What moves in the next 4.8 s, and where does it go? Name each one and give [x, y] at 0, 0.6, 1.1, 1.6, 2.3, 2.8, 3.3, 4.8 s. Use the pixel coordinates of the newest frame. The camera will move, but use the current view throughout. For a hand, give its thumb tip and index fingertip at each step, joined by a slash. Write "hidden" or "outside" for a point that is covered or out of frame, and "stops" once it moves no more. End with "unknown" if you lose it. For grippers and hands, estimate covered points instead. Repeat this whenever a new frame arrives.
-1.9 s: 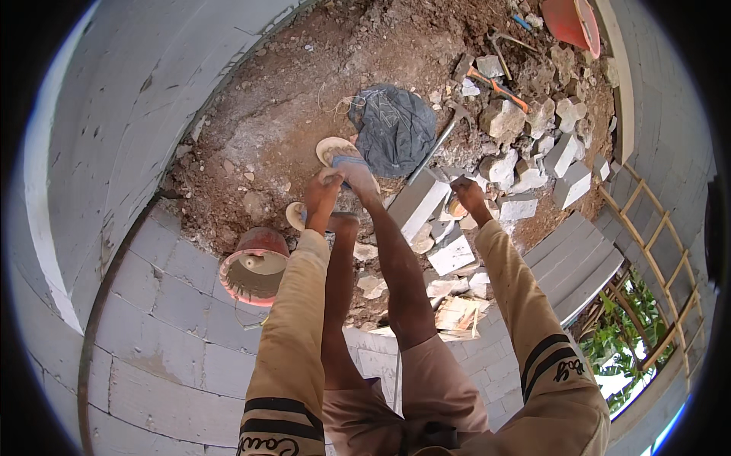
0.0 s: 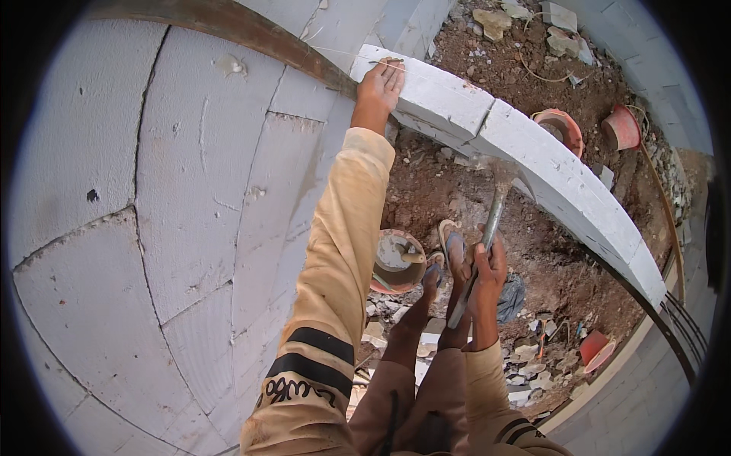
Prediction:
metal claw hammer: [493, 219] [434, 106] [429, 102] [435, 106] [394, 115] [409, 128] [399, 109] [393, 109]
small metal nail: [385, 62] [375, 61] [379, 59] [373, 59] [370, 60] stops
left hand: [379, 59]/[388, 56] [369, 60]/[378, 59] [370, 58]/[380, 57] [365, 60]/[376, 58] [354, 86]/[361, 84] [185, 277]/[165, 263] [105, 330]/[67, 319] [105, 334]/[64, 324]
right hand: [480, 247]/[476, 239] [433, 123]/[425, 138] [419, 118]/[418, 134] [416, 117]/[413, 131] [398, 136]/[398, 149] [405, 139]/[396, 162] [398, 121]/[384, 144] [391, 125]/[385, 147]

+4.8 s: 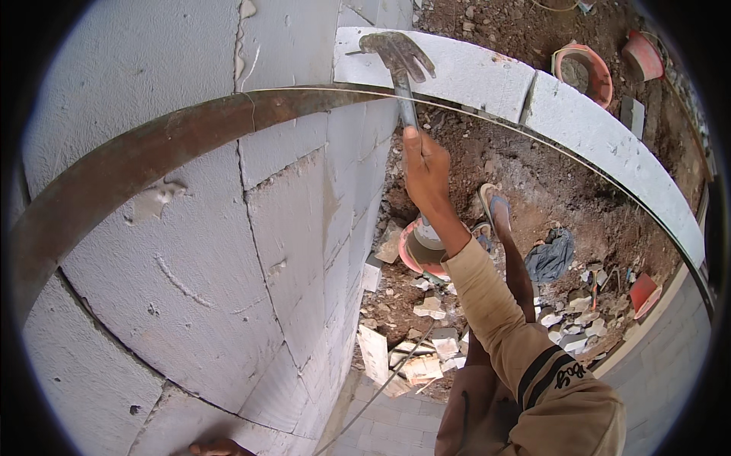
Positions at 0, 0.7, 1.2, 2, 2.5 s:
metal claw hammer: [405, 105] [395, 94] [463, 127] [387, 98] [414, 95]
right hand: [411, 135]/[409, 158] [403, 127]/[404, 155] [422, 128]/[406, 151] [399, 127]/[392, 144] [405, 121]/[399, 149]

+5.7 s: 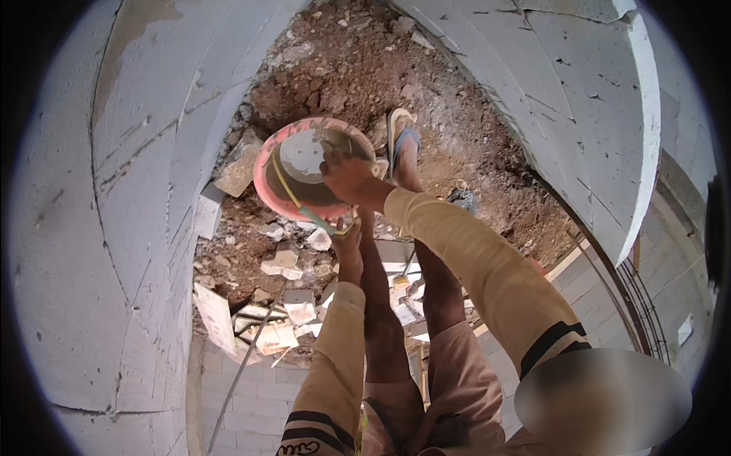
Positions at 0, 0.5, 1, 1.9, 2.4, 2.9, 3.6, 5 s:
pink mortar bucket with yellow handle: [313, 169] [320, 165] [326, 145] [397, 91] [400, 68] [419, 101] [448, 65] [448, 116]
trowel with wooden handle: [329, 154] [340, 142] [329, 146] [521, 113] hidden [634, 45] [552, 133] [548, 126]
left hand: [362, 216]/[335, 212] [337, 207]/[337, 200] [333, 202]/[320, 194] [402, 200]/[384, 192] [423, 175]/[404, 159] [435, 215]/[425, 188] [493, 174]/[486, 128] [477, 240]/[476, 208]
right hand: [341, 177]/[337, 163] [339, 171]/[339, 161] [362, 148]/[352, 134] [584, 213]/[575, 168] unknown

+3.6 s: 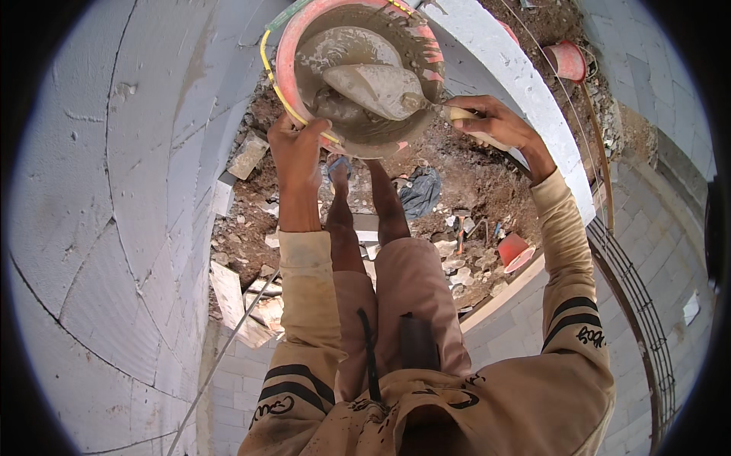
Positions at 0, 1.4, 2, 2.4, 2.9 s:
pink mortar bucket with yellow handle: [359, 74] [364, 105] [375, 99] [373, 95] [361, 108]
trowel with wooden handle: [394, 97] [398, 94] [414, 109] [464, 7] [458, 2]
left hand: [325, 123]/[321, 106] [336, 158]/[333, 143] [342, 154]/[338, 141] [342, 149]/[338, 135] [337, 162]/[331, 146]
right hand: [455, 124]/[443, 106] [446, 144]/[442, 116] [465, 151]/[457, 132] [481, 67]/[486, 51] [479, 62]/[487, 41]

